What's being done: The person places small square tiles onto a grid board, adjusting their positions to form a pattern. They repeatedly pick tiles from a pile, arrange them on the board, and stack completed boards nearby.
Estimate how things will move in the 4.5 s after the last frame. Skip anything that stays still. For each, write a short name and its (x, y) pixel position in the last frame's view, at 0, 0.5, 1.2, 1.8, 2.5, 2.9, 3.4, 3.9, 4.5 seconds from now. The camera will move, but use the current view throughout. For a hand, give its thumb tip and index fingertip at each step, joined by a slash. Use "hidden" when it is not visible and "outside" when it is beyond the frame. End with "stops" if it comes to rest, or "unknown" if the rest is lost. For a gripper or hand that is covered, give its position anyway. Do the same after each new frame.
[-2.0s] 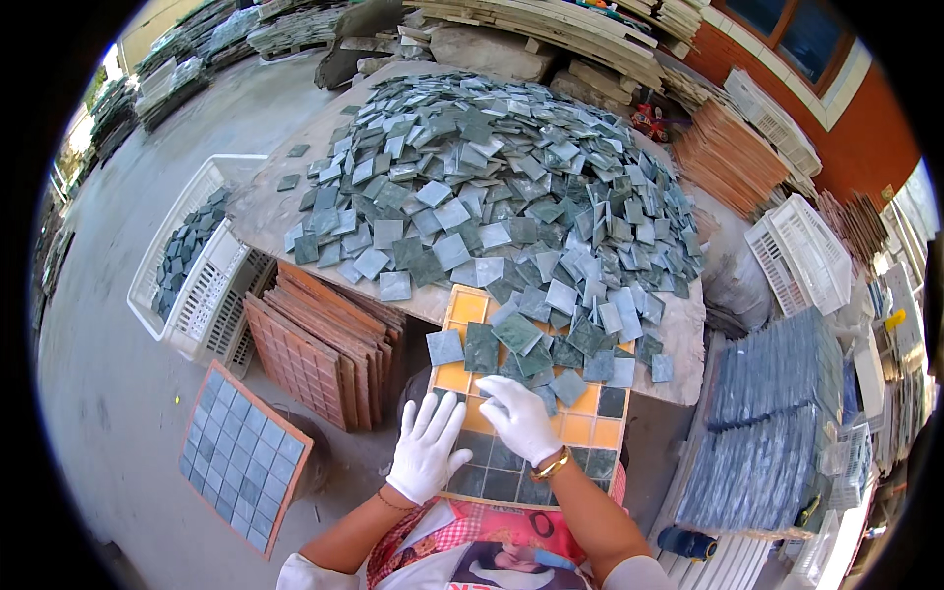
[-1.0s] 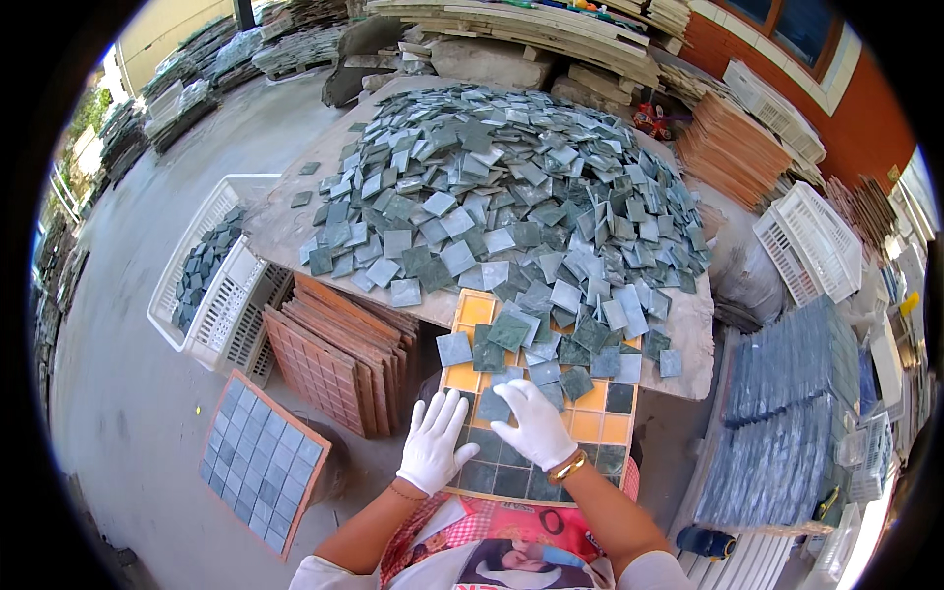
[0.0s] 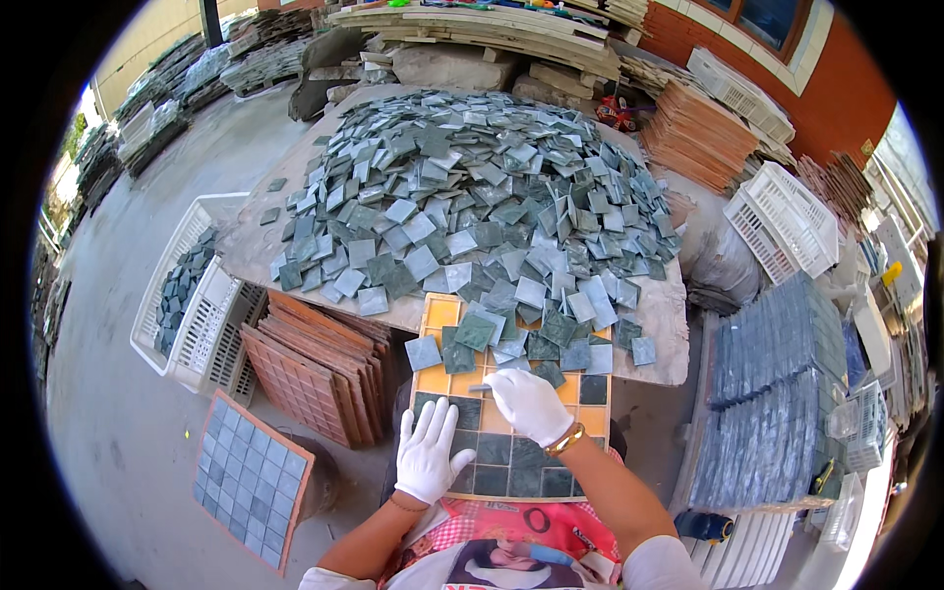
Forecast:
dark green square tile: (547, 375) (547, 375) (547, 375) (547, 375) (547, 375) (546, 387) (587, 420) stops
blue-grey square tile: (481, 388) (502, 420) hidden hidden hidden hidden hidden hidden hidden
blue-grey square tile: (513, 364) (513, 364) (511, 372) (528, 418) (529, 420) hidden hidden hidden hidden
left hand: (472, 452)/(452, 409) (495, 443)/(493, 400) (498, 435)/(496, 397) (498, 434)/(503, 402) (523, 468)/(522, 422) (524, 463)/(523, 418) (541, 444)/(548, 403) stops
right hand: (495, 396)/(490, 379) (524, 416)/(529, 391) (518, 402)/(519, 385) (527, 414)/(527, 402) (538, 412)/(544, 395) (537, 404)/(552, 371) (576, 428)/(584, 399) (565, 373)/(572, 340) (596, 411)/(595, 404)

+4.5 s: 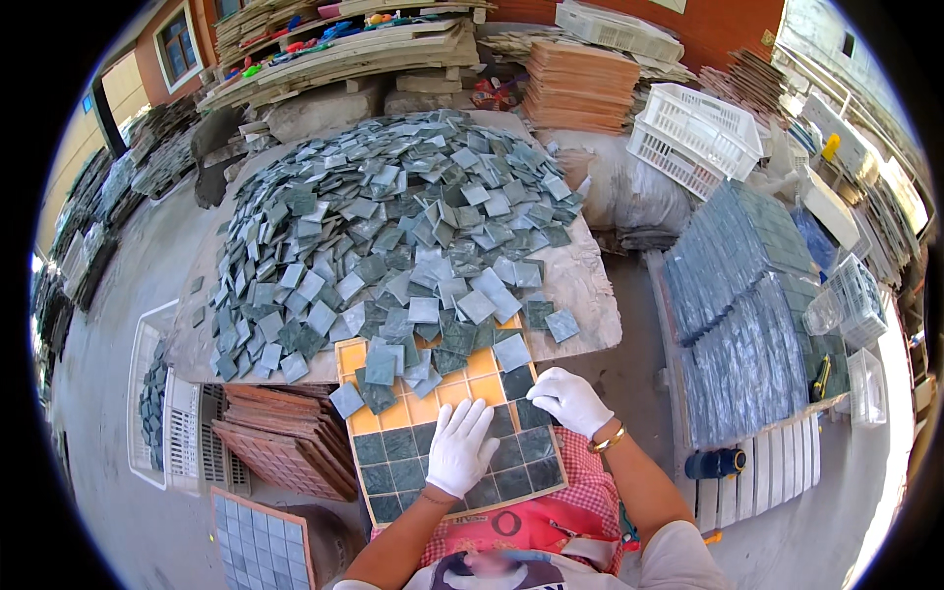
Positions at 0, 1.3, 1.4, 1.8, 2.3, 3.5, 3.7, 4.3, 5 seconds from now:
green square tile: hidden (383, 368) (383, 368) (383, 368) (383, 368) (401, 327) (369, 348) (369, 367) (359, 370)
dark green square tile: hidden hidden hidden hidden hidden hidden (407, 319) (406, 390) (421, 407)
left hand: (494, 444)/(489, 410) (462, 448)/(441, 413) (460, 455)/(439, 420) (497, 451)/(482, 411) (441, 392)/(425, 360) (402, 329)/(397, 322) (366, 346)/(364, 336) (370, 375)/(364, 367) (394, 408)/(374, 377)
right hand: (535, 401)/(532, 394) (495, 411)/(500, 392) (493, 421)/(496, 403) (498, 403)/(491, 390) (472, 365)/(474, 323) (438, 369)/(427, 358) (431, 353)/(428, 340) (427, 401)/(413, 368) (446, 424)/(445, 395)

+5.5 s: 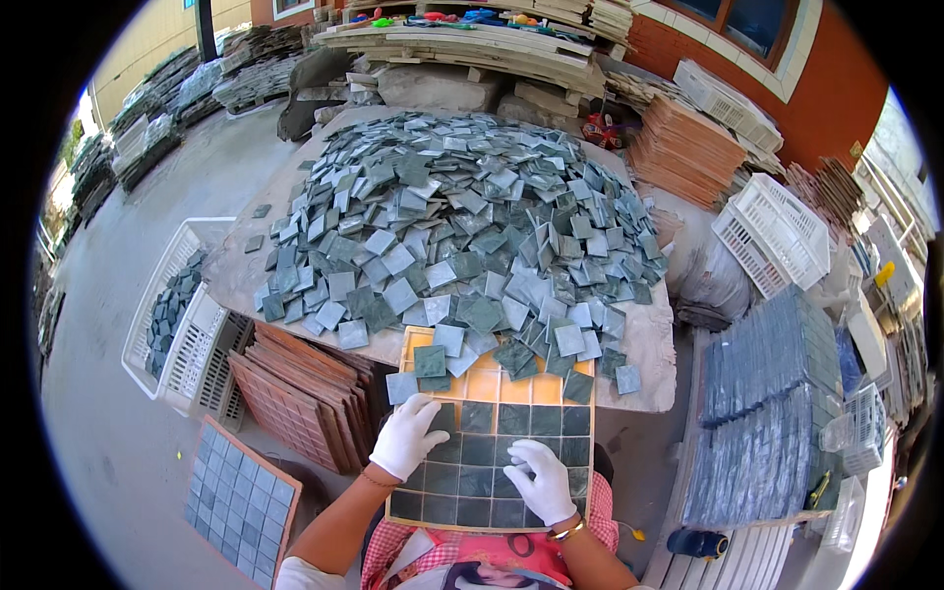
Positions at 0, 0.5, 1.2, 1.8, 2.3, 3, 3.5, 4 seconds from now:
light blue square tile: (401, 388) (401, 388) (406, 384) (416, 410) (419, 413) hidden hidden hidden
dark green square tile: (435, 382) (435, 382) (435, 382) (435, 382) (435, 382) (435, 382) (435, 382) (418, 374)
left hand: (446, 435)/(439, 407) (455, 453)/(441, 413) (412, 402)/(401, 367) (410, 420)/(410, 402) (420, 428)/(413, 395) (433, 419)/(417, 377) (433, 417)/(414, 380) (442, 418)/(422, 378)
right hand: (507, 469)/(512, 450) (504, 465)/(509, 453) (507, 464)/(510, 454) (508, 468)/(511, 458) (506, 467)/(510, 458) (451, 421)/(444, 390) (459, 319)/(458, 285) (440, 391)/(434, 361)

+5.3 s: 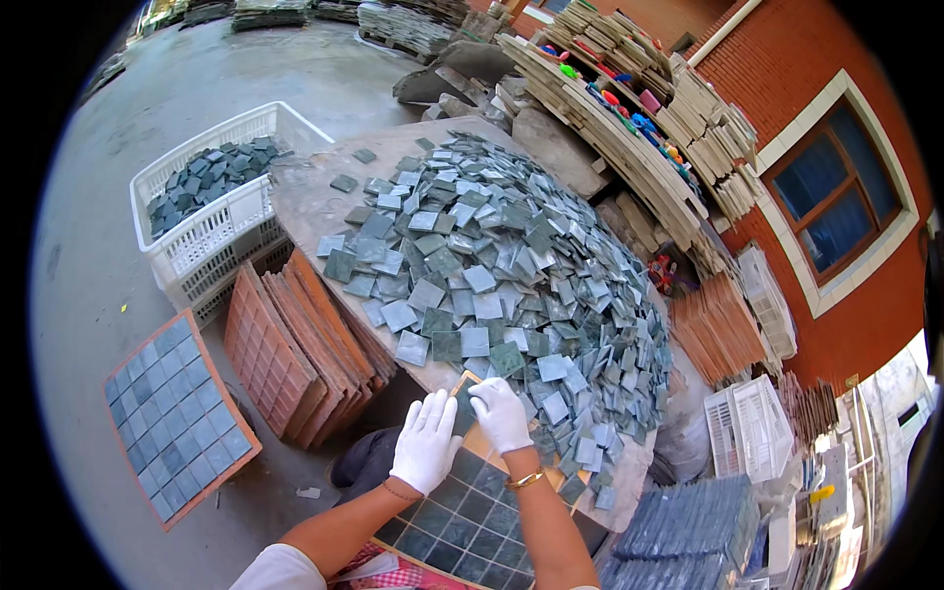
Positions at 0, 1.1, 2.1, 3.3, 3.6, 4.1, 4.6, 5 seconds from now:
grey square tile: hidden hidden hidden (535, 442) (508, 455) (503, 456) hidden hidden
left hand: (460, 443)/(453, 403) (462, 430)/(468, 398) (466, 495)/(473, 460) (494, 428)/(498, 396) (491, 428)/(499, 400) (488, 442)/(490, 403) (486, 491)/(498, 448) (483, 468)/(489, 432)
right hand: (476, 398)/(474, 389) (474, 451)/(489, 422) (487, 447)/(495, 426) (544, 410)/(551, 396) (528, 445)/(522, 438) (498, 467)/(509, 451) (518, 452)/(543, 439) (511, 444)/(521, 442)

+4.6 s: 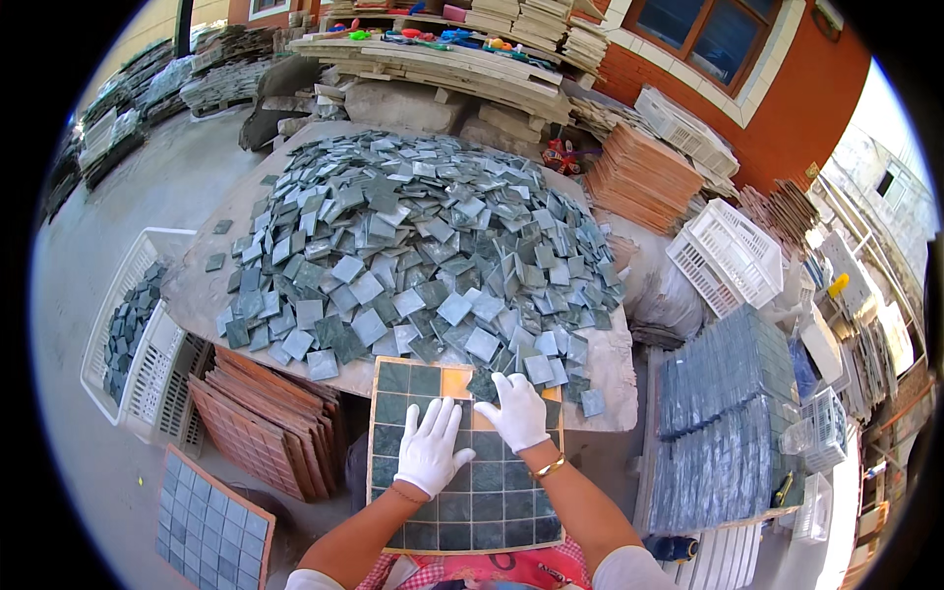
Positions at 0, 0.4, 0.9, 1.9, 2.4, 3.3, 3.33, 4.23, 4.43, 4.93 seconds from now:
grey-green square tile: (552, 414) (552, 414) (552, 414) (552, 414) (542, 411) (512, 415) (512, 415) (512, 415) hidden hidden
dark grey-green square tile: hidden hidden hidden hidden hidden hidden hidden (537, 368) (536, 366) (546, 412)
left hand: (472, 455)/(457, 410) (451, 436)/(436, 401) (454, 416)/(446, 382) (468, 420)/(461, 383) (481, 411)/(471, 370) (489, 435)/(487, 398) (489, 434)/(487, 398) (511, 462)/(508, 421) (512, 447)/(510, 414) (507, 414)/(509, 397)
right hand: (481, 404)/(498, 379) (465, 401)/(472, 394) (473, 398)/(478, 384) (489, 402)/(490, 395) (527, 421)/(553, 394) (516, 401)/(546, 375) (513, 400)/(545, 372) (528, 400)/(543, 376) (525, 376)/(549, 360) (555, 407)/(549, 396)

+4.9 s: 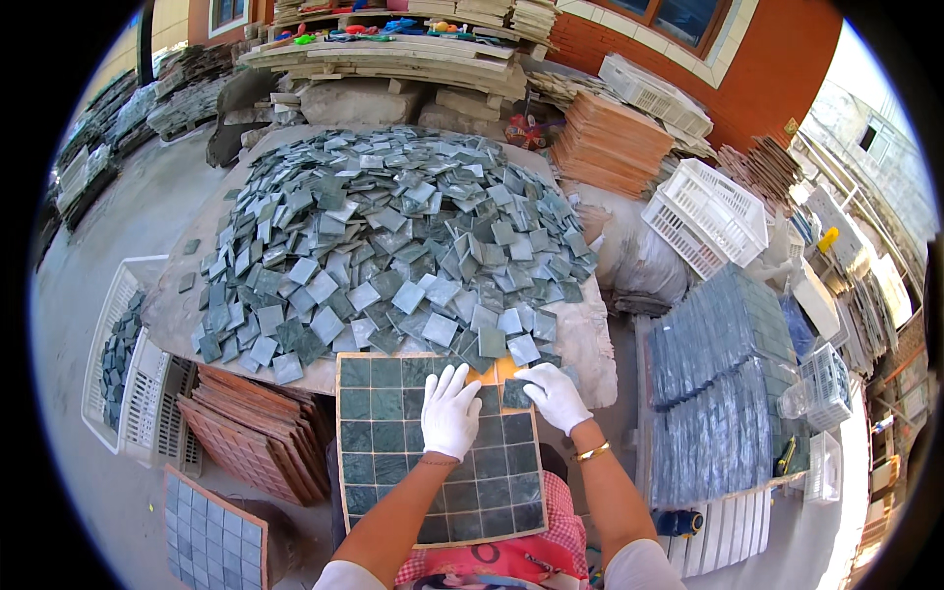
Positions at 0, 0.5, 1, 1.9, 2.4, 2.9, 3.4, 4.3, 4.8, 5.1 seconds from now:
dark green square tile: hidden hidden hidden hidden (525, 344) (510, 370) (504, 369) (494, 367) stops
left hand: (476, 399)/(476, 381) (498, 425)/(504, 407) (498, 424)/(505, 408) (505, 428)/(503, 396) (508, 429)/(506, 396) (503, 426)/(501, 400) (489, 410)/(479, 375) (347, 511)/(316, 487) (470, 432)/(470, 391) (353, 406)/(340, 369)
right hand: (526, 388)/(519, 376) (492, 380)/(501, 349) (484, 308)/(502, 280) (488, 364)/(485, 343) (523, 357)/(529, 339) (514, 367)/(510, 353) (493, 400)/(502, 365) (391, 415)/(393, 370) (487, 379)/(496, 348) (469, 398)/(484, 360)

